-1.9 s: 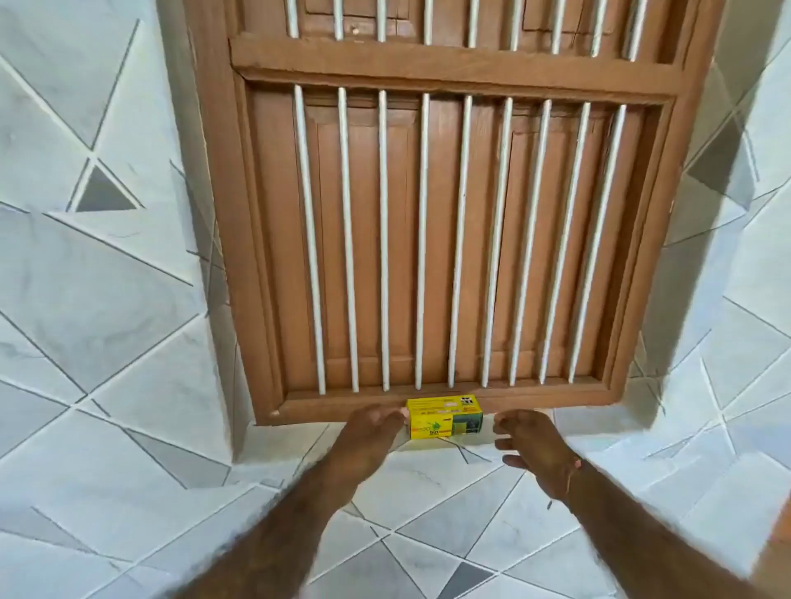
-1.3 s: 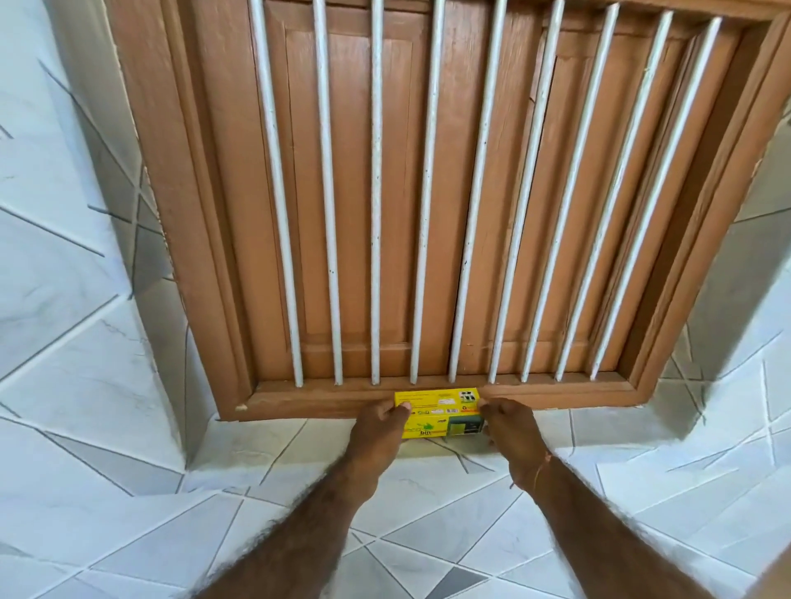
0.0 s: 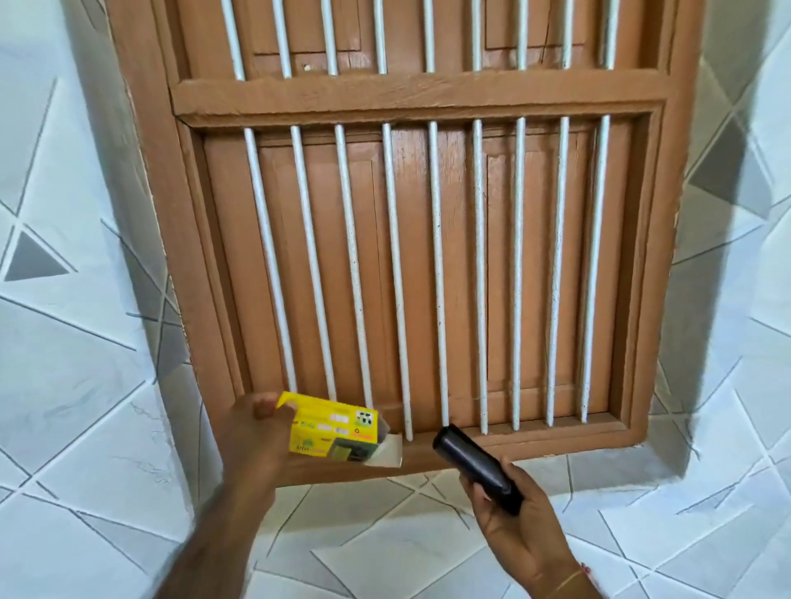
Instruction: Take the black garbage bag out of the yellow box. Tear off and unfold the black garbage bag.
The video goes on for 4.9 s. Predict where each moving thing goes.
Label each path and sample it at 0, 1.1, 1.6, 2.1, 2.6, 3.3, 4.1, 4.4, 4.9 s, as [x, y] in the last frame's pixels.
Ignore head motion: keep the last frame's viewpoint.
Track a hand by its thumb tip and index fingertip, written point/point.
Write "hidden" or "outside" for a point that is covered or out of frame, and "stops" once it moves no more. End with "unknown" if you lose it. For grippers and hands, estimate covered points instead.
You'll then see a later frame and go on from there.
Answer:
yellow cardboard box: [334, 430] [357, 491] stops
roll of black garbage bags: [477, 468] [430, 512] [451, 553] [466, 527] [467, 520] [476, 542] [469, 550] [476, 555] [452, 542]
black garbage bag: hidden hidden [377, 496] [394, 563] [391, 565] [361, 560] outside outside outside
left hand: [298, 403]/[290, 400] [416, 488]/[415, 496] [329, 446]/[334, 452] [421, 469]/[416, 520] [422, 483]/[406, 509] [370, 523]/[349, 527] [396, 538]/[386, 539] [391, 522]/[392, 526] [390, 513]/[388, 519]
right hand: [490, 459]/[469, 455] [439, 478]/[431, 479] [454, 484]/[418, 496] [431, 499]/[411, 489] [433, 498]/[417, 489] [448, 514]/[428, 507] [430, 526]/[417, 509] [434, 519]/[429, 510] [425, 507]/[429, 491]

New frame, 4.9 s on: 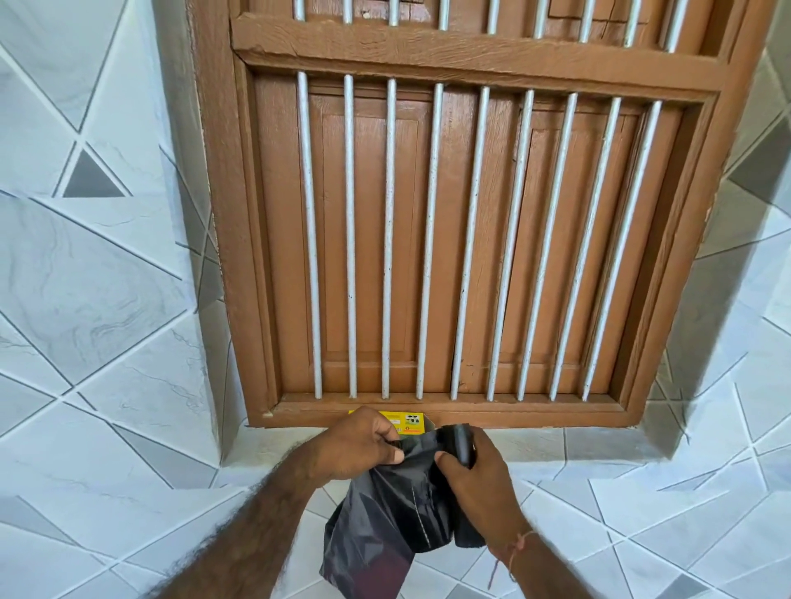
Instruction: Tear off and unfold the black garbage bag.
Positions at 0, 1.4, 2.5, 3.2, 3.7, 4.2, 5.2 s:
yellow cardboard box: [398, 424] [404, 426] [409, 425] [432, 430] [434, 425] stops
roll of black garbage bags: [461, 484] [480, 461] [458, 420] hidden hidden hidden hidden
black garbage bag: [373, 529] [371, 529] [373, 507] [402, 505] [403, 514] [401, 520] [408, 522]
left hand: [406, 454]/[403, 459] [401, 449]/[418, 413] [418, 451]/[424, 388] [445, 457]/[447, 410] [445, 451]/[442, 382] [449, 451]/[445, 376] [423, 456]/[427, 437]
right hand: [439, 453]/[443, 439] [484, 442]/[474, 422] [472, 419]/[474, 409] [472, 409]/[461, 410] [446, 417]/[447, 414] [446, 417]/[449, 424] [475, 421]/[471, 427]

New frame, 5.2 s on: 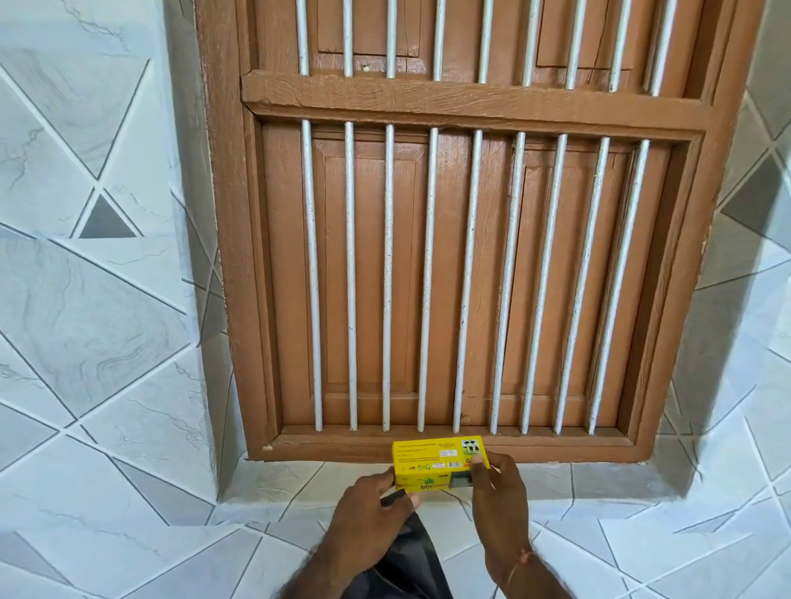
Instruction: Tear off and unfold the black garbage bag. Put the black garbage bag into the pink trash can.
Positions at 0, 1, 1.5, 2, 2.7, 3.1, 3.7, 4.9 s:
yellow cardboard box: [439, 463] [424, 473] stops
black garbage bag: [405, 566] [341, 485] outside outside hidden hidden hidden hidden
left hand: [421, 494]/[426, 474] [327, 348]/[339, 344] [297, 545]/[291, 532] outside unknown
right hand: [475, 457]/[471, 462] outside outside outside unknown

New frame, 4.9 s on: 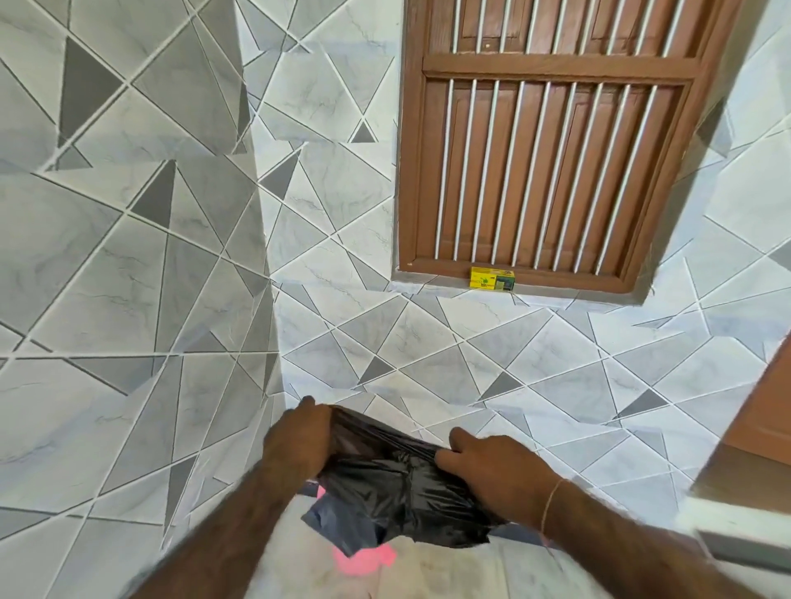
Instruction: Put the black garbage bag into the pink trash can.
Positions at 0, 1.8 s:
black garbage bag: [395, 484] [402, 516]
left hand: [335, 429]/[329, 418] [300, 486]/[302, 465]
right hand: [458, 481]/[443, 464] [505, 474]/[519, 477]

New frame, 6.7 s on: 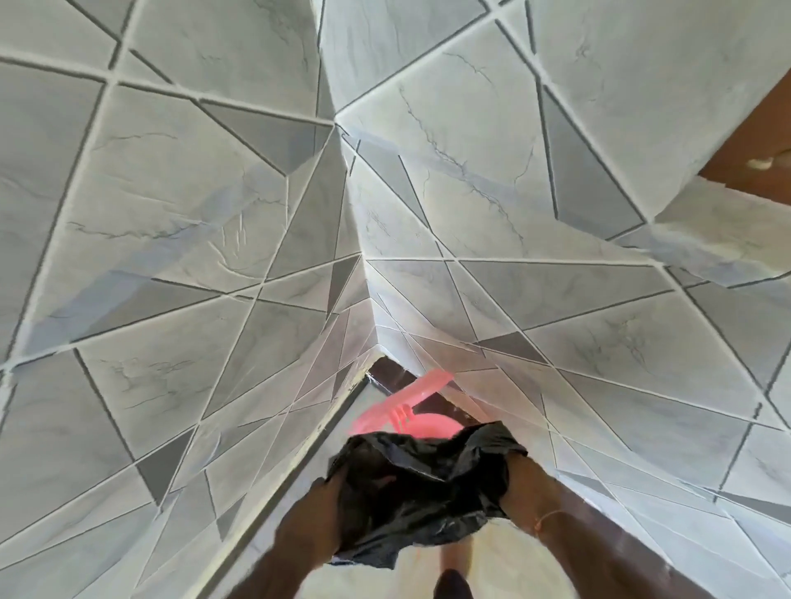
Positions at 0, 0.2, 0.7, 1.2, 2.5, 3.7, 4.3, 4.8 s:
black garbage bag: [418, 492] [428, 477] [428, 471] [431, 501] [431, 467] [428, 469] [425, 468] [421, 462]
left hand: [350, 495]/[352, 456] [387, 486]/[379, 438] [393, 489]/[390, 442] [370, 525]/[378, 492] [389, 436]/[387, 444] [374, 440]/[374, 453] [354, 441]/[362, 450] [346, 415]/[355, 418]
right hand: [499, 486]/[495, 473] [470, 474]/[466, 463] [455, 465]/[454, 455] [489, 508]/[486, 497] [464, 418]/[464, 425] [472, 426]/[472, 433] [483, 435]/[479, 437] [483, 383]/[464, 394]

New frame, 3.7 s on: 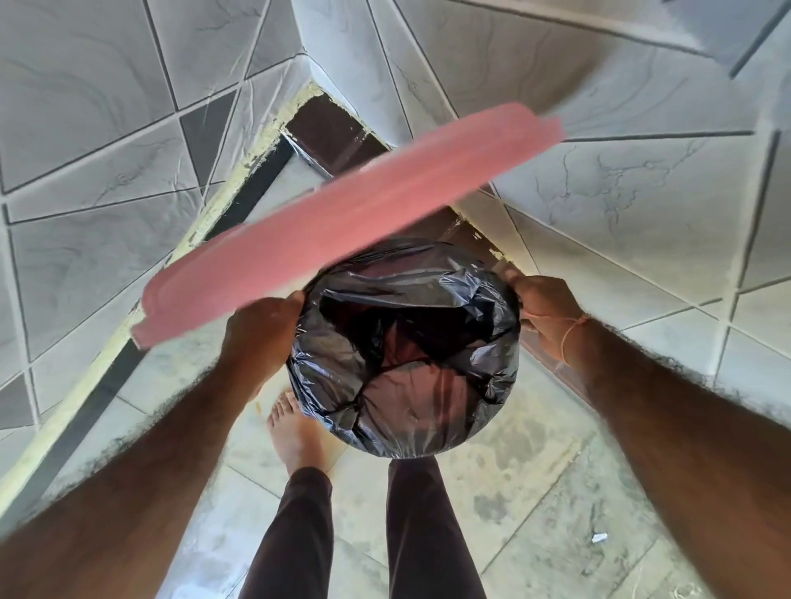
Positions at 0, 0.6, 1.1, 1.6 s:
black garbage bag: [405, 350] [399, 350] [398, 376] [398, 376]
left hand: [289, 300]/[292, 320] [244, 297]/[262, 318] [184, 252]/[207, 268] [284, 364]/[290, 365]
right hand: [504, 272]/[504, 289] [525, 295]/[517, 296] [614, 190]/[541, 216] [569, 307]/[527, 323]

